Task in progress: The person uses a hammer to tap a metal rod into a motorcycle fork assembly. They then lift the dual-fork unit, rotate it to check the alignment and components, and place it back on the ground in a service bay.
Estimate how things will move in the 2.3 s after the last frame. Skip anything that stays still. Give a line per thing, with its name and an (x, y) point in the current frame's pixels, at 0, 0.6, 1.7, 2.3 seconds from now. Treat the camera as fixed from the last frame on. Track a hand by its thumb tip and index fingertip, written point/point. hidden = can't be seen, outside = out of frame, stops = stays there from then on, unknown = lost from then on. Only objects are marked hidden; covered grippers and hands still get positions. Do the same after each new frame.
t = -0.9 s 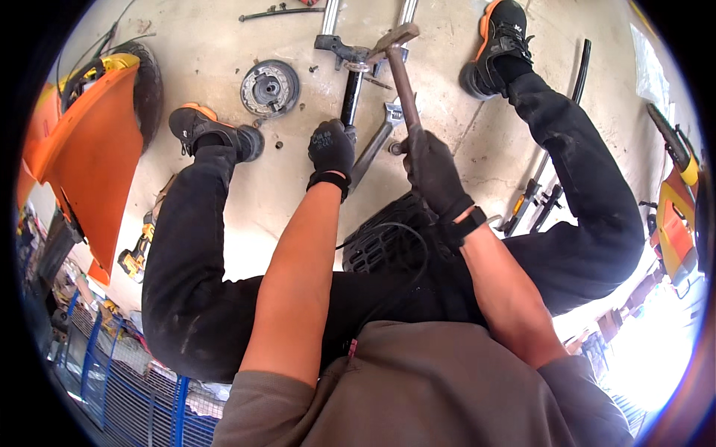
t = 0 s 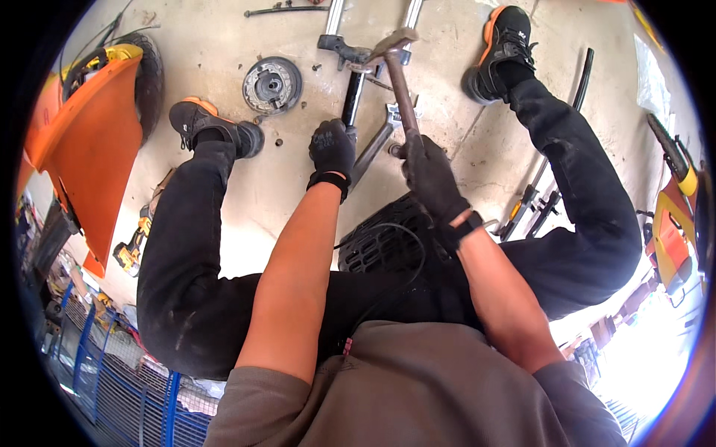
claw hammer with brown handle: (402, 95) (429, 75) (436, 66) (417, 72)
right hand: (422, 133)/(413, 142) (421, 123)/(409, 139) (435, 115)/(411, 135) (424, 125)/(408, 141)

